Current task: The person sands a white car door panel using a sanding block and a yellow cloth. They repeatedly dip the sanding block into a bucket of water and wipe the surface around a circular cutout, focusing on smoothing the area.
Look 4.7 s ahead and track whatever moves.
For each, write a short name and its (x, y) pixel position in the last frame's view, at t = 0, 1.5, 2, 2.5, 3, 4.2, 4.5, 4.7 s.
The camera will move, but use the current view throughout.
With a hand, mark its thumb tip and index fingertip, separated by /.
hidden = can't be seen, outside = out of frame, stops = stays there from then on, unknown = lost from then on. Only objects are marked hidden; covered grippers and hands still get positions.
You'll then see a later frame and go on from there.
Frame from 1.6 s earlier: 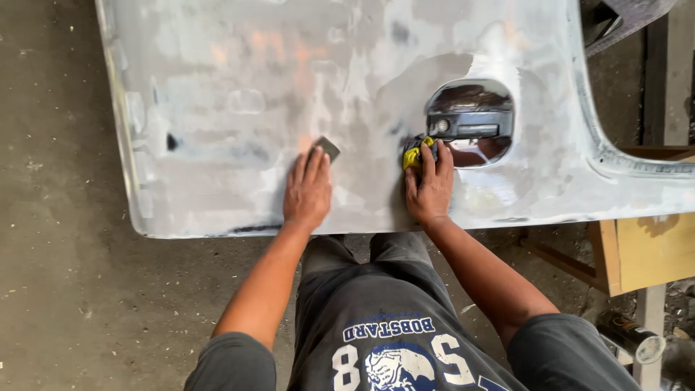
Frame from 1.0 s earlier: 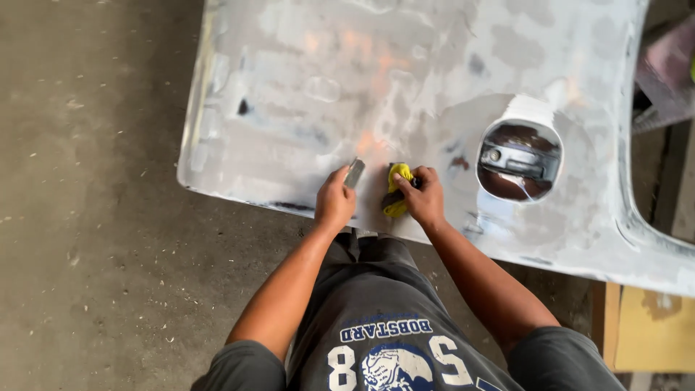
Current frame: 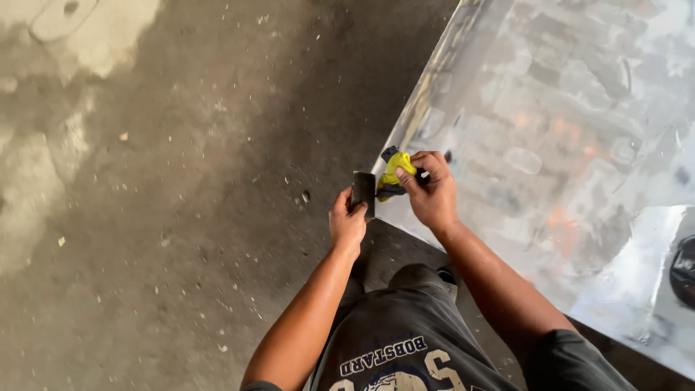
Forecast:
dark gray sanding block: (364, 193) (328, 144) (352, 143) (380, 142) (411, 141) (444, 113) (411, 124) (406, 119)
yellow and dark gray cloth: (395, 173) (360, 105) (402, 79) (457, 107) (446, 129) (454, 124) (443, 116) (435, 111)
left hand: (367, 200)/(362, 185) (324, 151)/(325, 136) (377, 99)/(392, 76) (443, 118)/(451, 101) (416, 145)/(420, 130) (443, 118)/(441, 112) (413, 123)/(406, 120) (402, 127)/(396, 127)
right hand: (398, 170)/(407, 170) (367, 89)/(379, 83) (430, 63)/(461, 52) (460, 135)/(471, 104) (460, 141)/(462, 126) (443, 141)/(443, 127) (419, 141)/(417, 142) (416, 149)/(412, 151)

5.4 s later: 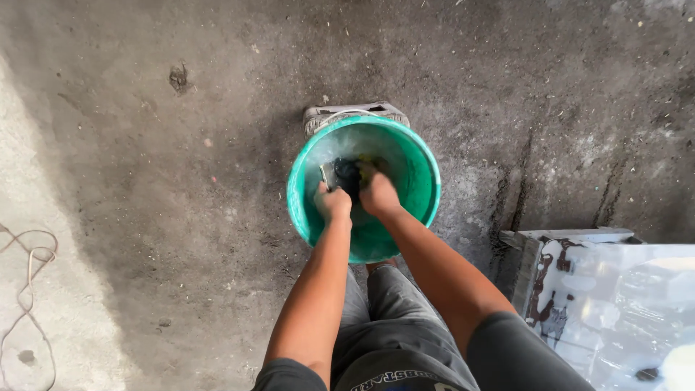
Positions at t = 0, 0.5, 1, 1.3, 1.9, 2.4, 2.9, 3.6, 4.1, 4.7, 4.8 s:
dark gray sanding block: (328, 176) (322, 157) (428, 141) (614, 204) outside outside outside outside outside outside (669, 266)
yellow and dark gray cloth: (354, 173) (345, 172) (459, 144) (625, 222) outside outside outside (677, 260) (682, 271) (665, 262) (670, 269)
left hand: (337, 185)/(337, 180) (329, 175)/(328, 164) (434, 165)/(441, 149) (590, 227)/(589, 224) outside outside outside (676, 257)/outside outside outside (649, 279)/(670, 262)
right hand: (360, 180)/(360, 161) (362, 188)/(352, 176) (457, 137)/(448, 131) (654, 223)/(626, 208) outside outside (691, 248)/outside (637, 264)/(673, 266) (648, 273)/(685, 275) (629, 272)/(666, 267) (635, 274)/(675, 274)

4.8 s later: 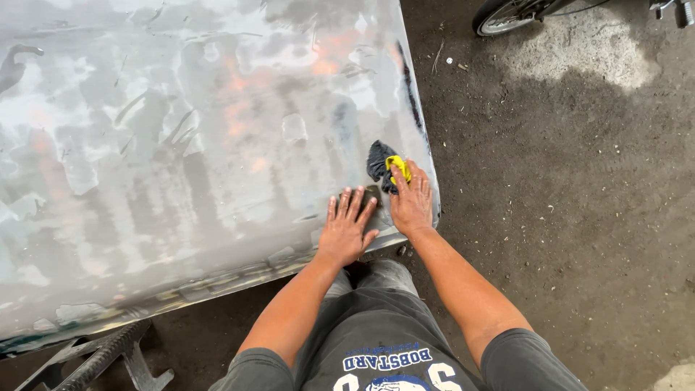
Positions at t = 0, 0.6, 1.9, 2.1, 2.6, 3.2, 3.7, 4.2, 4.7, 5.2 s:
dark gray sanding block: (369, 198) (366, 194) (333, 112) (335, 73) outside outside outside outside outside outside
yellow and dark gray cloth: (390, 166) (391, 169) (352, 90) (350, 47) outside outside outside outside outside outside
left hand: (373, 224)/(368, 192) (379, 225)/(371, 194) (365, 138)/(343, 103) (362, 100)/(341, 63) outside outside outside outside outside outside
right hand: (393, 198)/(391, 167) (399, 196)/(394, 167) (368, 123)/(354, 93) (363, 86)/(351, 51) outside outside outside outside outside outside

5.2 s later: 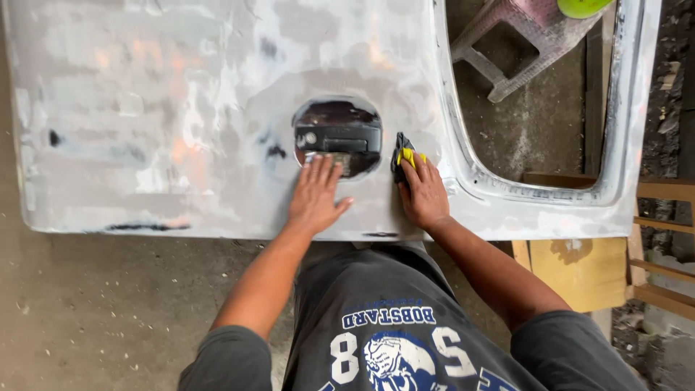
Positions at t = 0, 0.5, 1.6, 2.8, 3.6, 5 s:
dark gray sanding block: (328, 164) (341, 166) (355, 161) (368, 164) (363, 164) (358, 161)
left hand: (353, 202)/(337, 165) (362, 204)/(351, 163) (369, 205)/(353, 158) (383, 211)/(368, 160) (384, 210)/(363, 164) (384, 207)/(359, 158)

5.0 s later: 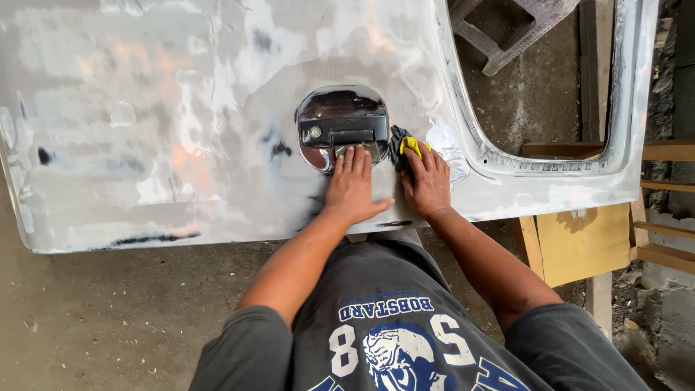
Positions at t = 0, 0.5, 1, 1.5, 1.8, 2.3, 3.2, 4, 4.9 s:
dark gray sanding block: (358, 153) (367, 157) (370, 155) (375, 155) (329, 162) (337, 163) (336, 162) (319, 160) (322, 165)
left hand: (389, 197)/(359, 150) (394, 202)/(370, 155) (398, 202)/(374, 152) (407, 201)/(382, 152) (358, 200)/(334, 157) (363, 202)/(342, 159) (356, 208)/(343, 159) (350, 201)/(331, 155) (343, 205)/(332, 164)

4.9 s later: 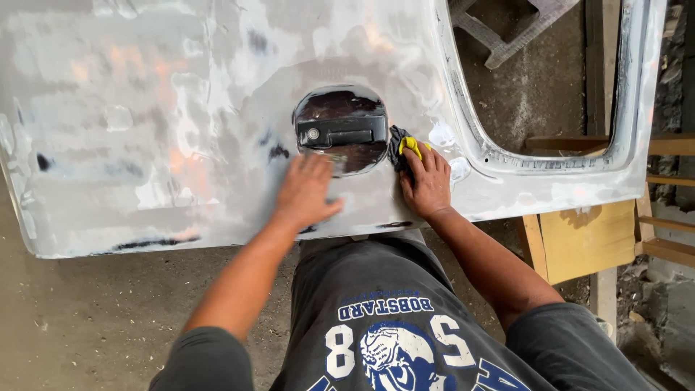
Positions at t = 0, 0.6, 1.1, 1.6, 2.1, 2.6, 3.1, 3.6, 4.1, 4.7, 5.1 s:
dark gray sanding block: (320, 162) (329, 158) (347, 155) (358, 154) (311, 160) (317, 162) (352, 156) (297, 165) (289, 170) (334, 161) (331, 164)
yellow and dark gray cloth: (405, 147) (405, 146) (403, 147) (403, 145) (405, 153) (409, 163) (385, 147) (337, 146) (325, 158) (392, 146) (419, 134)
left hand: (342, 202)/(330, 161) (362, 198)/(341, 151) (375, 202)/(353, 150) (381, 205)/(366, 153) (338, 208)/(317, 156) (331, 212)/(322, 158) (367, 212)/(360, 155) (313, 197)/(294, 163) (310, 202)/(286, 168) (356, 199)/(343, 157) (348, 205)/(336, 160)
right hand: (403, 175)/(406, 147) (402, 176)/(405, 148) (401, 176)/(403, 148) (401, 176)/(404, 148) (373, 197)/(374, 162) (340, 204)/(340, 173) (387, 167)/(393, 145) (332, 171)/(331, 149) (335, 182)/(324, 162) (405, 167)/(395, 148) (421, 158)/(421, 136)

